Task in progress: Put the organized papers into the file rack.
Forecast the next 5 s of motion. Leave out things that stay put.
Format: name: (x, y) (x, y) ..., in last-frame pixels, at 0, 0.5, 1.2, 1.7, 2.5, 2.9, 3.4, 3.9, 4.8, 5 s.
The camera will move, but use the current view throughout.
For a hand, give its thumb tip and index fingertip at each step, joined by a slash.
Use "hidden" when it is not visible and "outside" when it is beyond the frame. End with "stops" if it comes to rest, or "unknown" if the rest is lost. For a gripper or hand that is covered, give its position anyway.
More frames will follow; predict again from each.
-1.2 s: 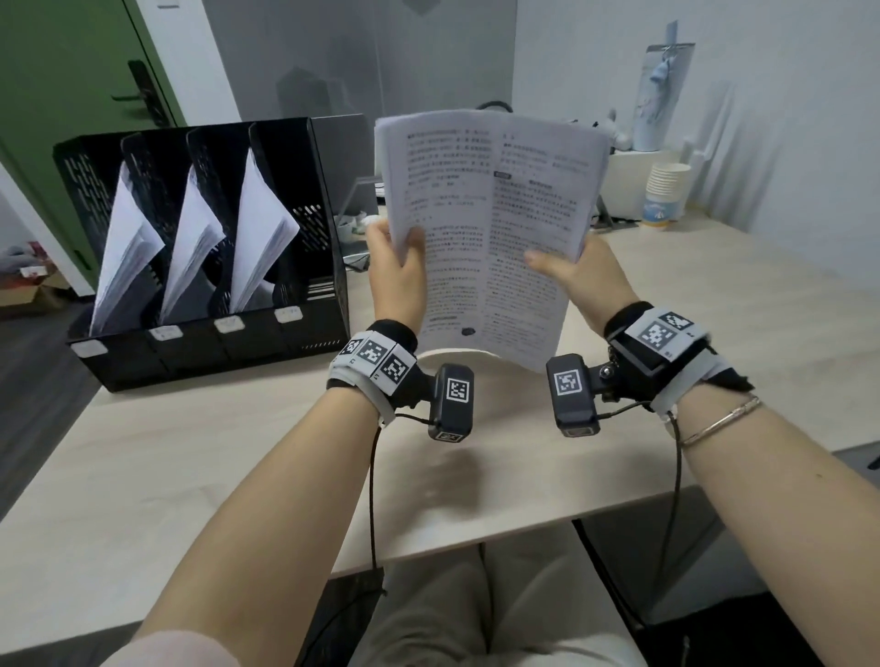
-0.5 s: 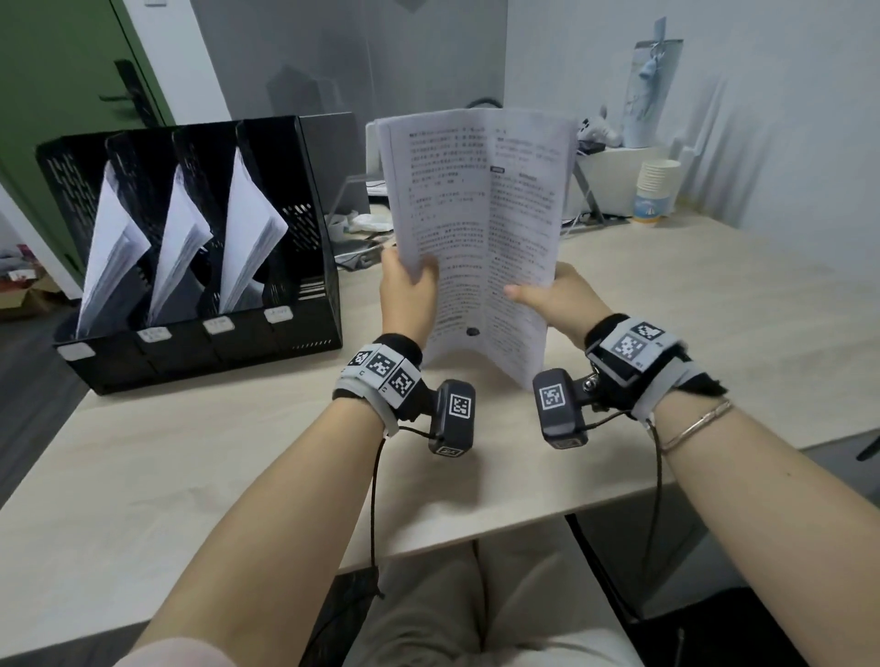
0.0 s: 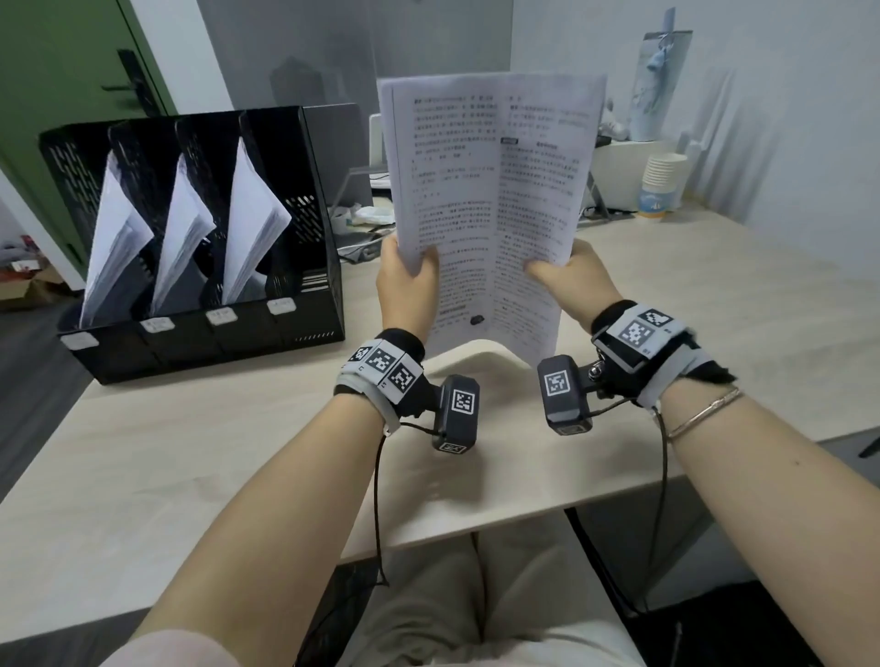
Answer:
stack of printed papers: (492, 213) (484, 219) (478, 221) (477, 204) (410, 232) (296, 165) (225, 113) (258, 112) (306, 191) (297, 199)
left hand: (429, 245)/(418, 244) (438, 256)/(421, 255) (425, 284)/(419, 274) (419, 274)/(413, 261) (363, 228)/(372, 265) (270, 173)/(288, 207) (205, 127)/(229, 177) (235, 161)/(235, 167) (325, 270)/(297, 245) (290, 260)/(276, 206)
right hand: (530, 262)/(517, 252) (520, 287)/(511, 278) (525, 299)/(512, 290) (532, 257)/(525, 252) (473, 252)/(489, 225) (317, 315)/(333, 232) (305, 257)/(286, 228) (295, 300)/(306, 256) (316, 267)/(322, 234) (318, 255)/(304, 239)

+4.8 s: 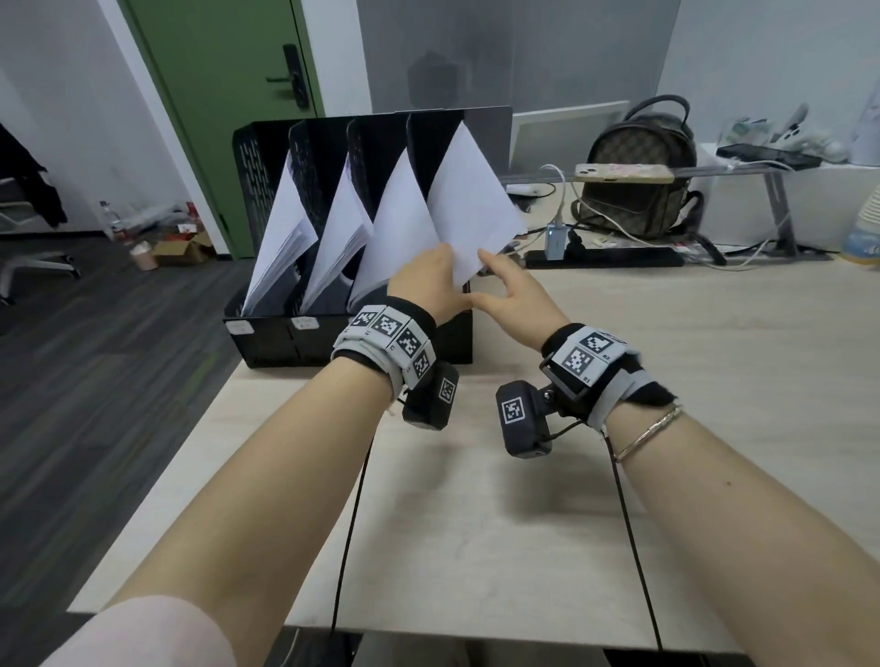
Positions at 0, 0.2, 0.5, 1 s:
stack of printed papers: (469, 206) (464, 217) (454, 222) (454, 222)
left hand: (474, 292)/(447, 261) (448, 282)/(442, 223) (335, 236)/(299, 186) (259, 278)/(257, 263)
right hand: (469, 290)/(477, 253) (475, 279)/(462, 259) (490, 273)/(474, 240) (453, 298)/(433, 263)

